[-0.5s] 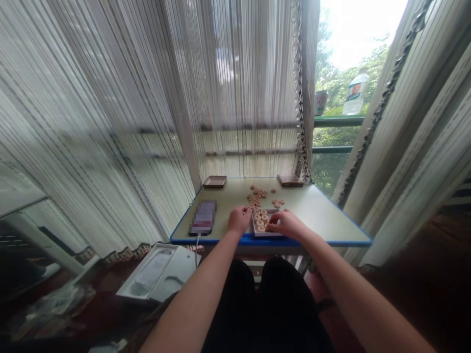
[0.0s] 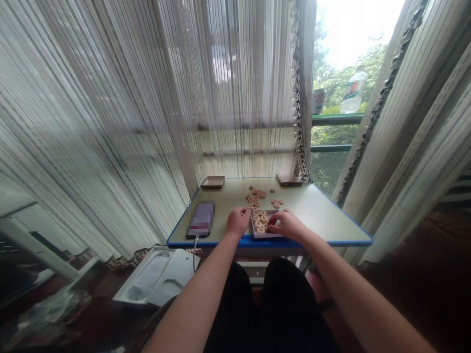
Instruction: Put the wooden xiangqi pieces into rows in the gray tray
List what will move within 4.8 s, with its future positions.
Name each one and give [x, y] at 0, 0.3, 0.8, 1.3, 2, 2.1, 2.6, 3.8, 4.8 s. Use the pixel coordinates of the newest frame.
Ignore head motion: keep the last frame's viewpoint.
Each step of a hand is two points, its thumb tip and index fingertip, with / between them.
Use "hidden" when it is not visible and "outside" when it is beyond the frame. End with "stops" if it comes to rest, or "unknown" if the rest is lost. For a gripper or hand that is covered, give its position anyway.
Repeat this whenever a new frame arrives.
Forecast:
left hand: [248, 210]/[250, 213] [248, 211]/[250, 214] [248, 211]/[249, 213] [247, 196]/[249, 192] [249, 192]/[248, 196] [250, 191]/[247, 196] [249, 189]/[247, 193] [251, 191]/[251, 190] [245, 200]/[247, 208]
right hand: [269, 225]/[269, 227] [270, 224]/[269, 225] [272, 221]/[270, 222] [267, 193]/[264, 191] [270, 194]/[266, 195] [270, 194]/[267, 195] [268, 194]/[267, 193] [267, 221]/[268, 218] [266, 225]/[266, 221]

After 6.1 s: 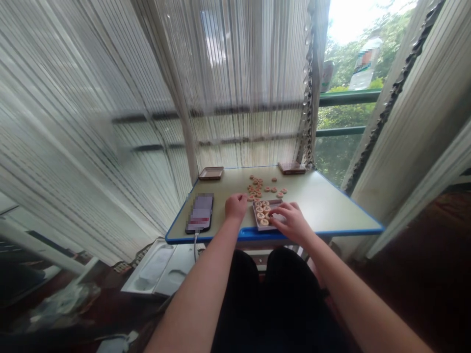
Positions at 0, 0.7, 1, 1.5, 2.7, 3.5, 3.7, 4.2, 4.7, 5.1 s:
round wooden xiangqi piece: hidden hidden hidden hidden hidden [253, 177] [252, 174] [282, 199] [277, 218] [276, 219]
left hand: [246, 194]/[248, 202] [246, 195]/[248, 202] [246, 196]/[247, 203] [246, 180]/[246, 182] [250, 190]/[250, 188] [255, 177]/[253, 178] [254, 175]/[254, 175] [266, 187]/[266, 188] [258, 206]/[254, 200] [254, 206]/[253, 203]
right hand: [271, 217]/[269, 215] [270, 218]/[271, 215] [273, 215]/[274, 208] [259, 188]/[257, 188] [255, 185]/[254, 186] [253, 182]/[250, 178] [254, 181]/[251, 176] [284, 204]/[281, 199] [278, 221]/[277, 216] [279, 220]/[277, 218]

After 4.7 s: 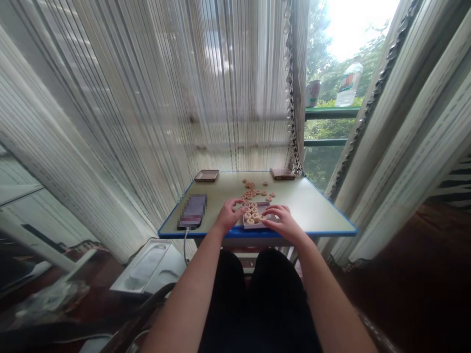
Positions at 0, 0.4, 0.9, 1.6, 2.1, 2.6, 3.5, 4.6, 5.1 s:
left hand: [246, 207]/[244, 202] [243, 207]/[243, 204] [241, 207]/[241, 202] [242, 207]/[242, 203] [243, 207]/[242, 203] [242, 207]/[243, 205] [243, 193]/[237, 194] [240, 194]/[241, 196] [242, 194]/[241, 193]
right hand: [263, 221]/[263, 217] [264, 220]/[263, 219] [269, 216]/[266, 218] [268, 217]/[266, 221] [265, 221]/[264, 223] [263, 222]/[262, 223] [264, 182]/[260, 181] [263, 187]/[261, 186] [260, 190]/[257, 190]

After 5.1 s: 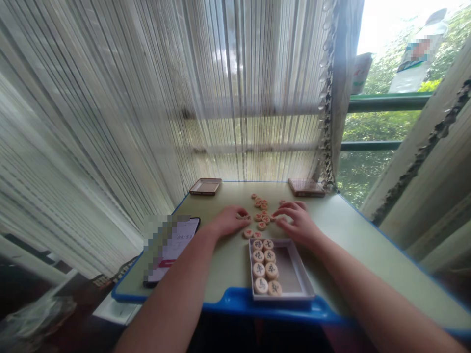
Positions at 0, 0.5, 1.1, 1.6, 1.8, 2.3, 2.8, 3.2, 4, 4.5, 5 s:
left hand: [251, 222]/[250, 217] [264, 222]/[261, 215] [259, 216]/[257, 218] [250, 225]/[248, 228] [249, 228]/[248, 229] [249, 231]/[249, 231] [249, 231]/[249, 231] [250, 231]/[249, 231] [248, 230]/[246, 219] [248, 230]/[247, 223] [248, 230]/[247, 224]
right hand: [278, 218]/[274, 216] [267, 222]/[265, 214] [275, 244]/[273, 238] [282, 296]/[276, 283] [284, 295]/[275, 284] [292, 281]/[285, 277] [285, 280]/[280, 278] [283, 279]/[280, 277] [286, 272]/[283, 274] [286, 267]/[277, 267] [286, 266]/[277, 263]

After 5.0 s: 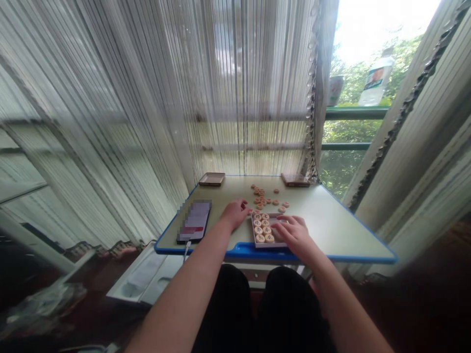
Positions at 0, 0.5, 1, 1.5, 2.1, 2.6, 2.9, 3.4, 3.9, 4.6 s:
left hand: [249, 208]/[248, 205] [250, 209]/[249, 208] [249, 209]/[249, 209] [249, 209]/[249, 209] [245, 205]/[247, 207] [243, 206]/[245, 206] [242, 209]/[246, 203] [243, 206]/[239, 198] [250, 185]/[246, 188] [257, 182]/[259, 189]
right hand: [276, 224]/[271, 227] [272, 209]/[271, 222] [268, 213]/[266, 221] [280, 209]/[276, 214] [282, 217]/[274, 214] [284, 218]/[275, 215] [285, 218]/[277, 214] [283, 217]/[276, 214] [275, 204]/[275, 193] [267, 198]/[263, 190]

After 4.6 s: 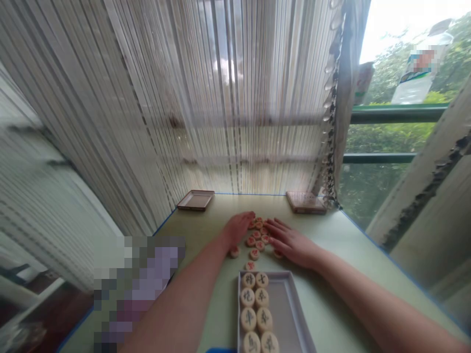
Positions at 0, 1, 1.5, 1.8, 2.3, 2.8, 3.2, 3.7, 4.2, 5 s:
round wooden xiangqi piece: hidden hidden hidden hidden hidden hidden hidden hidden [272, 228] [275, 238]
bunch of wooden xiangqi pieces: [258, 236] [259, 240] [264, 241] [265, 241] [267, 241] [267, 241] [267, 242] [267, 243] [270, 249] [270, 249]
left hand: [254, 214]/[258, 221] [240, 228]/[252, 222] [244, 228]/[251, 228] [245, 230]/[252, 229] [254, 233]/[255, 231] [253, 235]/[259, 231] [258, 235]/[257, 232] [258, 237]/[258, 232] [269, 235]/[268, 223] [279, 242]/[276, 237]
right hand: [269, 242]/[264, 225] [272, 233]/[265, 222] [288, 234]/[283, 224] [297, 230]/[287, 225] [289, 232]/[284, 229] [287, 235]/[281, 230] [290, 234]/[281, 232] [288, 239]/[276, 235] [278, 236]/[274, 229] [277, 244]/[275, 238]

